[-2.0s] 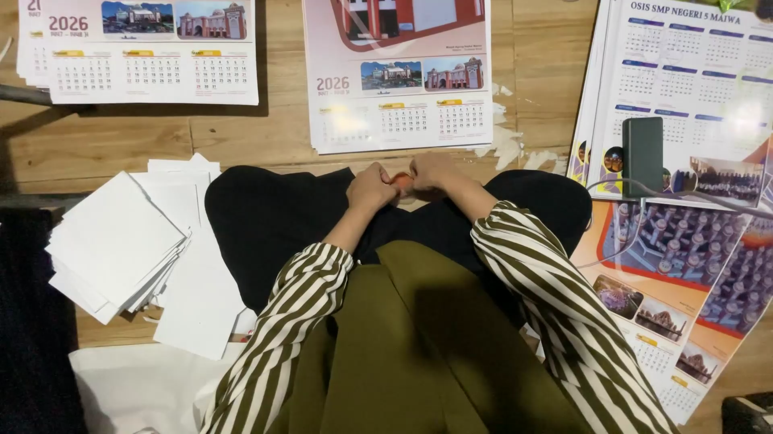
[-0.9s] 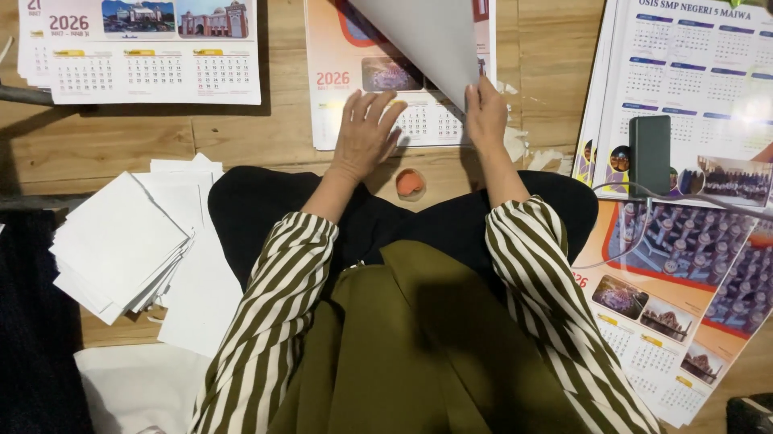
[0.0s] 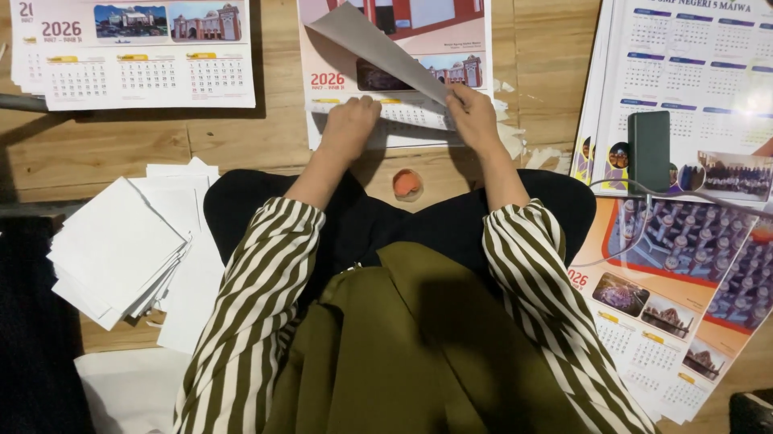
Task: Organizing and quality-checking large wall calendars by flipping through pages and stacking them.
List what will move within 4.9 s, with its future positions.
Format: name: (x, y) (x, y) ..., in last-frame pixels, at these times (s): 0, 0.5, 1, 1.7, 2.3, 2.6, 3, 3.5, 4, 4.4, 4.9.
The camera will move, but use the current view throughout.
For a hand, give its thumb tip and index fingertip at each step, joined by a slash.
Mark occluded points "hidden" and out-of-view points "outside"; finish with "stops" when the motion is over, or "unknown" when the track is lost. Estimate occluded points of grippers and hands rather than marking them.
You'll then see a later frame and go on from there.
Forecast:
2026 wall calendar with red mosque picture: (396, 36) (389, 35) (394, 9) outside outside outside outside outside outside stops
left hand: (363, 115)/(371, 111) (369, 122)/(365, 115) (371, 108)/(366, 105) outside outside outside (351, 248)/(336, 234) (211, 217)/(231, 233) (232, 227)/(247, 236) (319, 190)/(316, 184) (381, 157)/(385, 118)

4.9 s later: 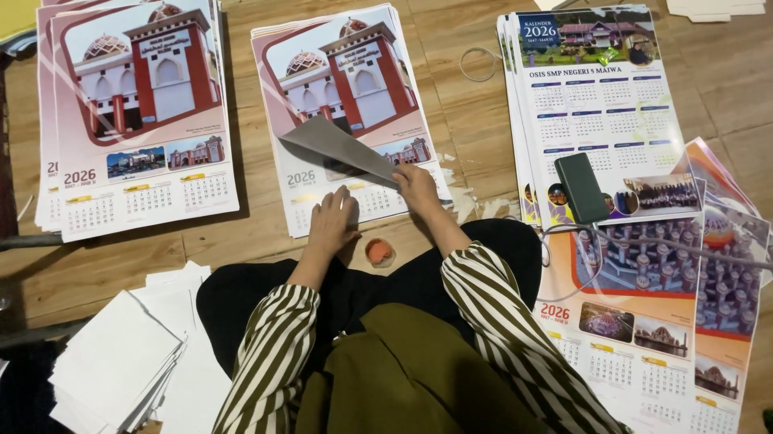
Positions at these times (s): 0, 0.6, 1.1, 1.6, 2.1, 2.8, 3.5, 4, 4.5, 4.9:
2026 wall calendar with red mosque picture: (345, 104) (346, 101) (347, 102) (344, 101) (351, 98) (399, 99) (398, 96) (350, 113) (332, 121) (333, 145)
left hand: (355, 234)/(352, 202) (345, 212)/(350, 206) (350, 191)/(352, 183) (349, 179)/(351, 173) (362, 220)/(357, 191) (350, 209)/(351, 208) (334, 214)/(342, 207) (260, 209)/(284, 201) (286, 208)/(293, 203) (289, 222)/(282, 216)
right hand: (394, 177)/(392, 172) (393, 182)/(389, 179) (389, 187)/(386, 182) (386, 180)/(381, 173) (406, 156)/(406, 151) (438, 138)/(439, 137) (445, 134)/(444, 135) (386, 199)/(377, 188) (377, 194)/(364, 186) (373, 208)/(389, 196)

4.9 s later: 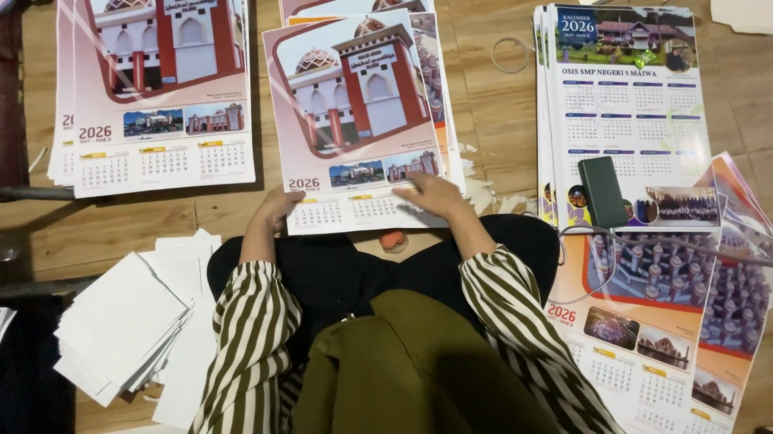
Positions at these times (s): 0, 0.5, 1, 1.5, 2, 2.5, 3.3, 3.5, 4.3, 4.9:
2026 wall calendar with red mosque picture: (358, 123) (361, 125) (371, 115) (386, 65) (385, 54) (372, 54) (370, 100) (373, 114) (373, 92) (148, 92)
left hand: (307, 198)/(299, 191) (312, 190)/(305, 184) (308, 189)/(301, 161) (312, 134)/(285, 108) (279, 103)/(264, 89) (290, 125)/(272, 108) (311, 181)/(303, 176) (308, 186)/(299, 184) (343, 161)/(336, 158) (150, 161)/(140, 160)
right hand: (394, 189)/(409, 179) (436, 181)/(467, 169) (439, 182)/(447, 158) (449, 149)/(469, 129) (465, 119)/(480, 116) (442, 133)/(453, 123) (446, 174)/(453, 159) (447, 176)/(454, 161) (450, 154)/(445, 157) (440, 161)/(430, 165)

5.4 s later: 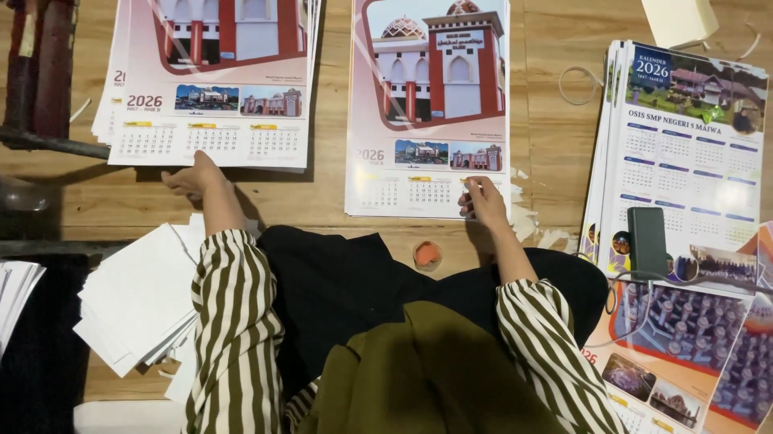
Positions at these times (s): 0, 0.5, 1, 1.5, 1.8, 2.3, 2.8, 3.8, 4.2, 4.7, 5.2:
2026 wall calendar with red mosque picture: (215, 63) (206, 48) (211, 40) (316, 131) stops
2026 wall calendar with red mosque picture: (429, 102) (429, 102) (429, 102) (423, 93) (426, 105) (431, 119) (431, 119) (430, 129) (433, 129) (490, 123) (435, 115)
left hand: (194, 154)/(166, 174) (217, 123)/(213, 144) (296, 141)/(266, 112) (351, 164)/(337, 144) (404, 227)/(399, 226) (413, 258)/(401, 253) (410, 243)/(400, 238) (408, 225)/(409, 201) (402, 207)/(402, 207) (406, 226)/(407, 197) (406, 210)/(408, 210)
right hand: (471, 181)/(468, 182) (451, 188)/(455, 185) (435, 222)/(444, 182) (448, 205)/(444, 198) (438, 220)/(449, 213) (420, 266)/(434, 260) (437, 261)/(443, 251) (441, 243)/(440, 236) (442, 221)/(445, 206) (508, 187)/(511, 178) (474, 194)/(470, 189)

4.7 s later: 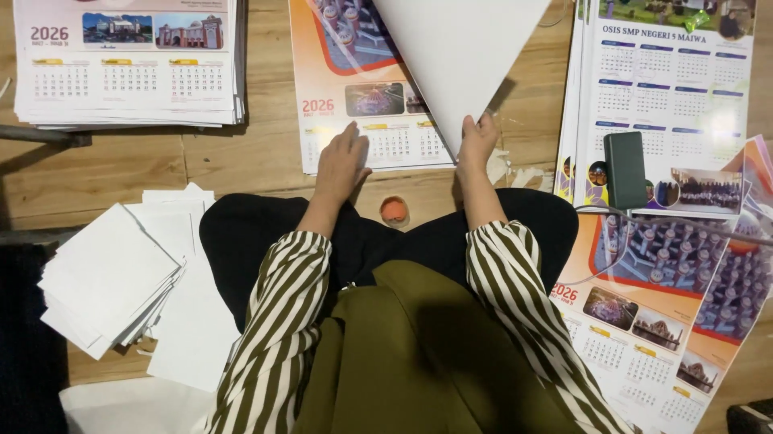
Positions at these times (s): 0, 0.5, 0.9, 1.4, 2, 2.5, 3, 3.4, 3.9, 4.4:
2026 wall calendar with red mosque picture: (447, 48) (384, 41) (383, 40) (382, 45) (380, 39) (443, 36) (392, 28) (388, 21) (454, 40) (394, 19)
left hand: (367, 169)/(364, 138) (365, 152)/(367, 152) (368, 148)/(364, 144) (367, 144)/(363, 148) (382, 134)/(387, 115) (363, 157)/(366, 149) (375, 145)/(364, 139) (385, 112)/(383, 104) (361, 162)/(364, 138) (362, 136)/(366, 133)
right hand: (468, 117)/(472, 108) (431, 127)/(427, 122) (413, 143)/(406, 137) (400, 154)/(406, 137) (418, 115)/(412, 114) (481, 90)/(480, 79) (419, 125)/(410, 118) (418, 129)/(409, 114) (482, 92)/(483, 83) (438, 122)/(429, 108)

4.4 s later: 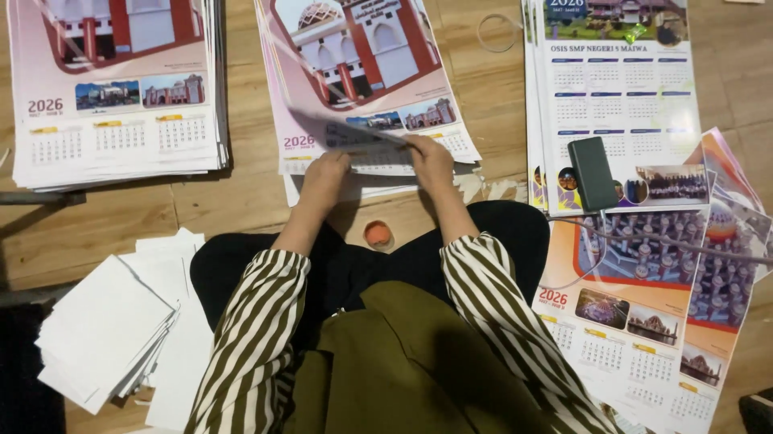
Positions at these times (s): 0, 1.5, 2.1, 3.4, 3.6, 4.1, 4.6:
2026 wall calendar with red mosque picture: (362, 68) (349, 143) (351, 132) (327, 51) (324, 56) (317, 56) (331, 59)
left hand: (343, 170)/(347, 167) (250, 172)/(258, 183) (289, 196)/(282, 186) (241, 96)/(215, 72) (227, 99)/(207, 72) (282, 160)/(255, 146) (256, 144)/(244, 128)
right hand: (412, 151)/(402, 139) (392, 175)/(406, 163) (411, 200)/(436, 180) (417, 95)/(425, 88) (414, 100)/(421, 98) (397, 150)/(402, 136) (418, 142)/(426, 129)

